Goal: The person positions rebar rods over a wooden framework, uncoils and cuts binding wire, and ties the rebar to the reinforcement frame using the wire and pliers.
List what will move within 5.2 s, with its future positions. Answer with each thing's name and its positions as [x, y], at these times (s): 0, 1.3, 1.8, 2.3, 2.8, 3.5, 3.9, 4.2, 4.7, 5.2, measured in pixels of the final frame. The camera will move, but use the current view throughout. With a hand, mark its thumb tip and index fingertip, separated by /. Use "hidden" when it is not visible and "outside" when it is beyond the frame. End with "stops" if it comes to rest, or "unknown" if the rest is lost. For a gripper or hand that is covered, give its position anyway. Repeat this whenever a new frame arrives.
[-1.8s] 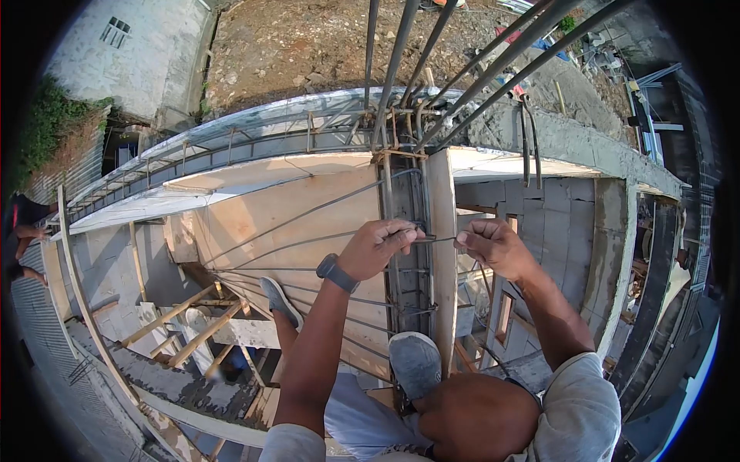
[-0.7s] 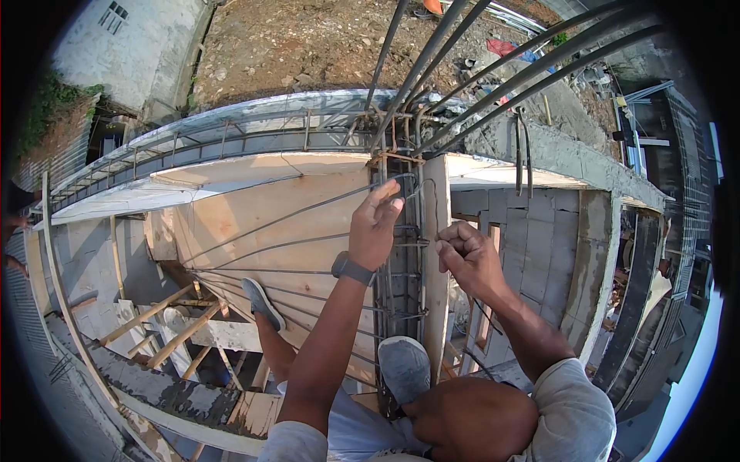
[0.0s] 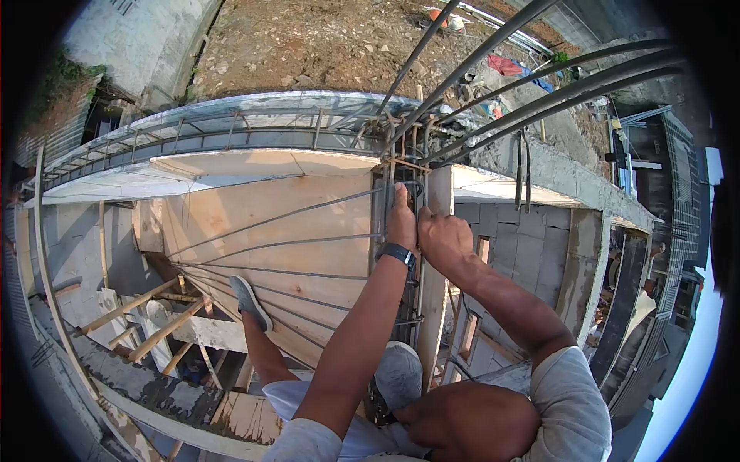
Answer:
thin binding wire: hidden hidden [413, 232] [411, 235] [409, 231] [408, 230] [418, 245] [428, 241] [426, 234] [450, 209]
left hand: [397, 184]/[410, 192] [381, 179]/[408, 195] [378, 176]/[412, 188] [381, 166]/[412, 188] [384, 167]/[415, 186] [386, 167]/[417, 186] [387, 173]/[412, 191] [382, 176]/[409, 192] [382, 174]/[405, 189] [408, 194]/[409, 189]
right hand: [428, 230]/[431, 225] [408, 213]/[402, 220] [416, 216]/[419, 223] [412, 217]/[423, 211] [410, 218]/[420, 209] [409, 226]/[414, 217] [412, 217]/[415, 207] [419, 205]/[417, 200] [418, 210]/[422, 204] [429, 187]/[426, 190]

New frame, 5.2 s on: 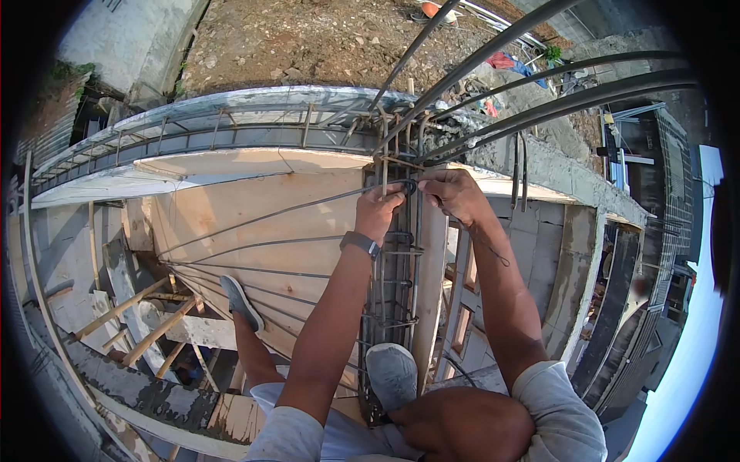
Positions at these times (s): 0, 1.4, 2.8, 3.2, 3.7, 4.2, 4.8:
thin binding wire: [445, 209] [402, 195] [398, 198] [395, 195] [388, 199] stops
metal pliers: hidden hidden [473, 237] [437, 206] [423, 189] [408, 181] [402, 186]
left hand: [402, 194]/[403, 187] [412, 185]/[404, 198] [399, 203]/[399, 211] [389, 200]/[398, 200] [384, 206]/[395, 201] [382, 208]/[394, 202] [381, 212]/[392, 202]
right hand: [424, 187]/[421, 189] [387, 222]/[391, 216] [485, 252]/[470, 248] [484, 231]/[457, 196] [444, 214]/[426, 175] [420, 219]/[397, 179] [423, 224]/[413, 192]

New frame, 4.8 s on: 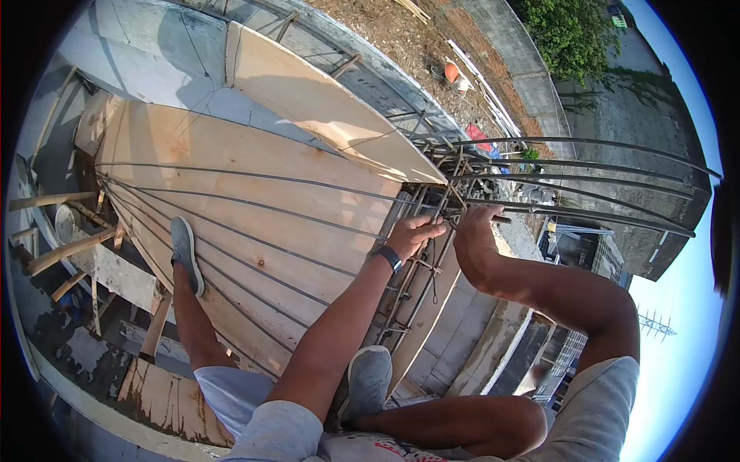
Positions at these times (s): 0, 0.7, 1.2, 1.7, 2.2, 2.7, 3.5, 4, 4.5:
thin binding wire: [449, 219] [461, 223] [484, 239] [490, 227] [468, 227] [438, 227] [463, 232] [476, 235] [478, 216]
metal pliers: [476, 215] [439, 248] [460, 245] [458, 247] [455, 250] [451, 241] [459, 239] [463, 238] [470, 242]
left hand: [443, 227]/[442, 222] [419, 203]/[435, 223] [429, 210]/[427, 221] [436, 220]/[425, 218] [406, 97]/[379, 99] [404, 104]/[376, 105] [411, 103]/[385, 99] stops
right hand: [480, 248]/[481, 223] [442, 237]/[435, 245] [439, 264]/[445, 262] [455, 255]/[460, 248] [462, 235]/[455, 240] [447, 231]/[443, 242] [442, 244]/[441, 252] [456, 241]/[456, 238] [481, 233]/[473, 235]

